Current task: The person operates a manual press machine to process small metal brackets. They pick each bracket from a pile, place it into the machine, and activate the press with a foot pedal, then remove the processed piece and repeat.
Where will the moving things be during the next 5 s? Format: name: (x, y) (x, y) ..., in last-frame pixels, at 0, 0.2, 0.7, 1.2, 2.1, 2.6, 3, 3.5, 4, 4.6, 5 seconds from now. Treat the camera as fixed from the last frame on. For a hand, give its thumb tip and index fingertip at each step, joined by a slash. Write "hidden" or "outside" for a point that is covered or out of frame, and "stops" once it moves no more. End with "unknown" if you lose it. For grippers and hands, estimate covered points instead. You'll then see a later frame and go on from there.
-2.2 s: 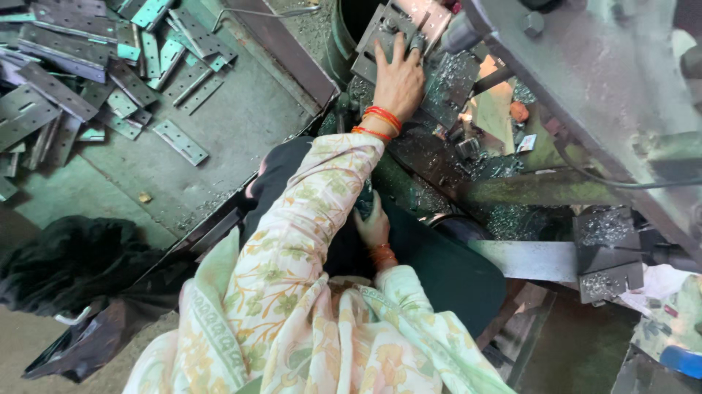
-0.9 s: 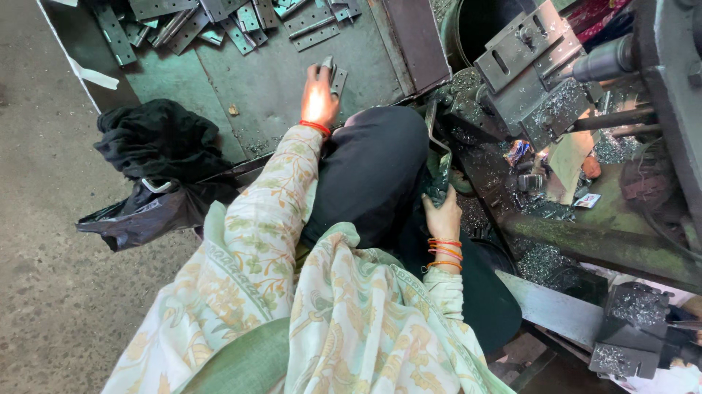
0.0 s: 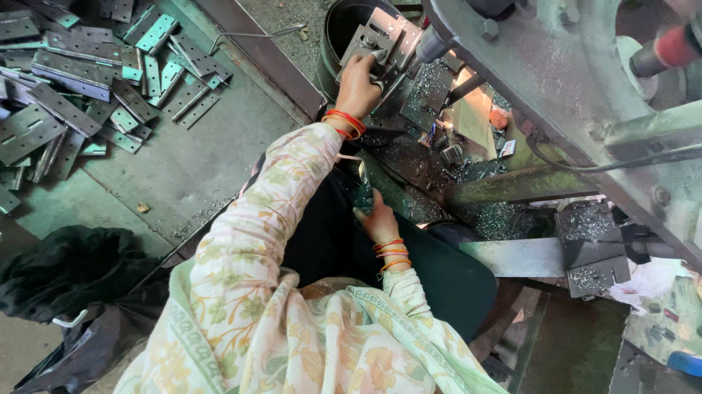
perforated steel hinge: (383, 74) (400, 100) (404, 63) (404, 59) (408, 46) (408, 44) (406, 46) (396, 76) (398, 69) stops
left hand: (375, 85)/(377, 53) (378, 109)/(381, 94) (393, 100)/(385, 94) (394, 95)/(388, 89) (399, 94)/(392, 86) (400, 91)/(392, 84) (397, 91)/(388, 87) (387, 103)/(385, 99) (389, 97)/(386, 92) (391, 104)/(389, 96) (389, 97)/(387, 91)

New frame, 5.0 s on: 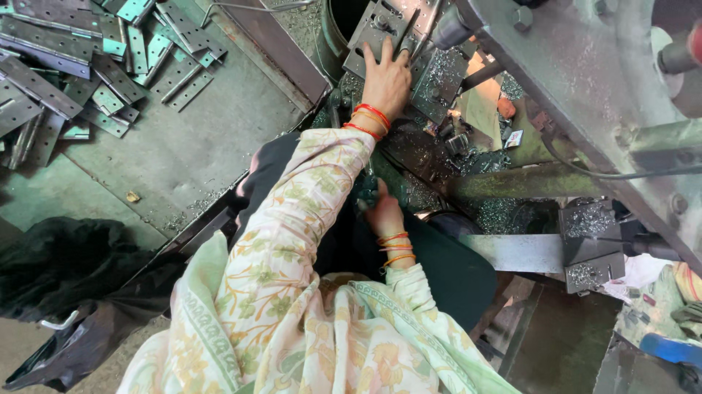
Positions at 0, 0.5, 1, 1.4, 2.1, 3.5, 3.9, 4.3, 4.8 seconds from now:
cloth-wrapped machine lever: (367, 192) (364, 196) (360, 194) (371, 186) (364, 191) (391, 175) (383, 194) (383, 194) (368, 204)
perforated steel hinge: (420, 50) (425, 44) (427, 36) (426, 33) (427, 34) (421, 76) (442, 95) (411, 69) (412, 65)
left hand: (403, 80)/(402, 73) (406, 71)/(403, 65) (407, 67)/(405, 63) (408, 65)/(405, 60) (411, 61)/(408, 53) (409, 95)/(414, 81) (428, 79)/(424, 67) (400, 83)/(399, 66) (394, 91)/(393, 83)
right hand: (360, 204)/(377, 180) (354, 203)/(375, 179) (350, 205)/(370, 184) (364, 202)/(381, 178) (356, 203)/(377, 180) (384, 176)/(399, 161) (447, 110)/(460, 100) (406, 112)/(411, 94) (363, 219)/(384, 196)

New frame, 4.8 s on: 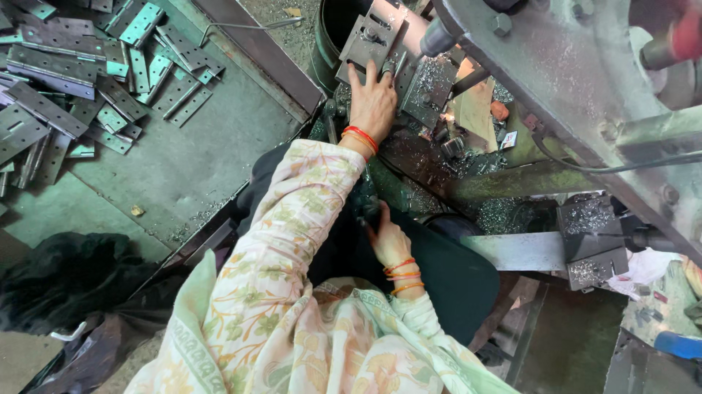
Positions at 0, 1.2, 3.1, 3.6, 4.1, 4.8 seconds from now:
cloth-wrapped machine lever: (369, 211) (366, 219) (378, 201) (379, 195) (380, 198) (374, 195)
perforated steel hinge: (403, 72) (413, 54) hidden hidden hidden hidden
left hand: (387, 99)/(386, 91) (397, 74)/(396, 72) (122, 100)/(98, 72) unknown
right hand: (364, 226)/(384, 202) (365, 235)/(383, 211) (375, 211)/(392, 193) (375, 203)/(392, 185) (374, 203)/(391, 187) (369, 204)/(383, 187)

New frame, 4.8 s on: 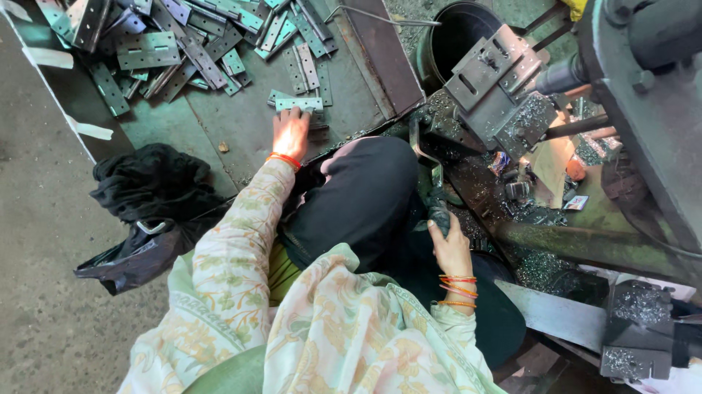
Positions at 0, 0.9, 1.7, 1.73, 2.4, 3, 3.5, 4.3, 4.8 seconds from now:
cloth-wrapped machine lever: (439, 216) (441, 214) (408, 224) (404, 222) (403, 222) (404, 232) (419, 226) (425, 225) (431, 223)
perforated steel hinge: (313, 123) (498, 122) (503, 104) (503, 104) (513, 93) (514, 96) (515, 93) (518, 91) (501, 115)
left hand: (300, 130)/(305, 118) (482, 116)/(484, 104) (478, 127)/(472, 120) (478, 127)/(473, 120) (486, 113)/(486, 108) (490, 108)/(488, 105) (488, 111)/(488, 105) (491, 115)/(487, 113) (478, 147)/(484, 122)
right hand: (430, 222)/(446, 212) (432, 222)/(452, 212) (397, 237)/(419, 226) (395, 236)/(418, 225) (394, 236)/(417, 224) (394, 244)/(417, 231) (413, 242)/(435, 227) (415, 236)/(437, 220) (422, 230)/(444, 217)

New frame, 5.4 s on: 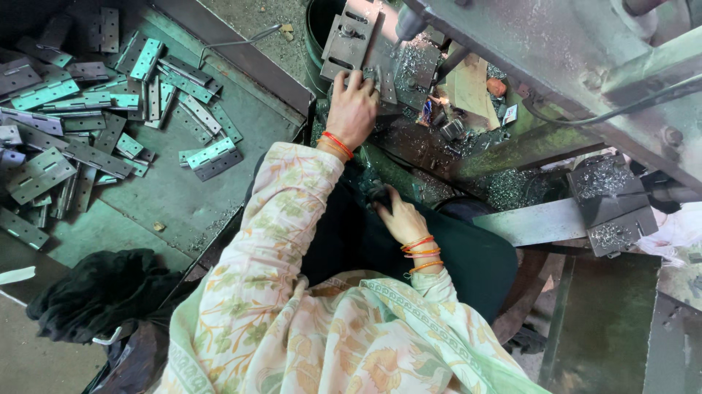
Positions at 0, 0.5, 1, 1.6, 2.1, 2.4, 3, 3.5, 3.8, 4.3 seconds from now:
cloth-wrapped machine lever: (377, 196) (376, 193) (376, 193) (369, 208) (368, 206) (361, 210) (368, 212) (371, 207) (361, 212) (370, 210)
perforated steel hinge: (381, 85) (417, 104) (385, 85) (382, 64) (378, 61) (379, 58) (386, 61) (388, 45) (388, 36) (384, 45)
left hand: (374, 101)/(372, 92) (399, 92)/(394, 80) (378, 104)/(372, 90) (372, 86)/(368, 80) (364, 87)/(361, 81) (366, 86)/(363, 74) (371, 83)/(371, 75) (371, 71)/(371, 66) (373, 62)/(374, 58) (373, 73)/(370, 70)
right hand: (376, 205)/(389, 184) (418, 116)/(428, 105) (385, 139)/(393, 116) (367, 225)/(384, 201) (366, 220)/(382, 196) (361, 223)/(378, 201) (366, 225)/(382, 203) (371, 224)/(388, 202) (357, 228)/(375, 212) (371, 226)/(387, 203)

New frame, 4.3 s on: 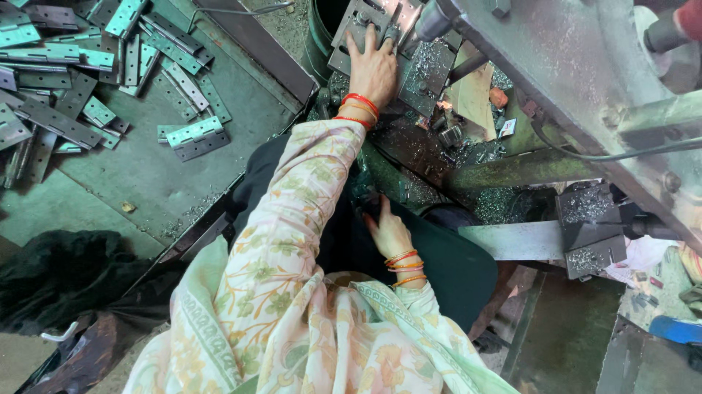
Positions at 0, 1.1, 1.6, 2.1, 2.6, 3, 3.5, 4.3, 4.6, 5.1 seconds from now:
perforated steel hinge: (197, 138) (197, 128) (214, 135) (393, 61) (400, 53) (395, 58) (400, 54) (398, 55) (399, 59) (409, 50)
left hand: (392, 64)/(388, 59) (207, 136)/(203, 123) (216, 146)/(199, 123) (384, 97)/(396, 77) (378, 85)/(396, 71) (383, 81)/(382, 68) (382, 89)/(378, 82) (393, 87)/(386, 86) (386, 84)/(383, 84) (389, 79)/(386, 74)
right hand: (367, 218)/(385, 197) (369, 203)/(382, 188) (370, 203)/(386, 185) (372, 204)/(389, 187) (371, 212)/(386, 193) (354, 221)/(369, 206) (363, 216)/(380, 198) (353, 220)/(371, 208) (357, 220)/(376, 204) (349, 225)/(367, 214)

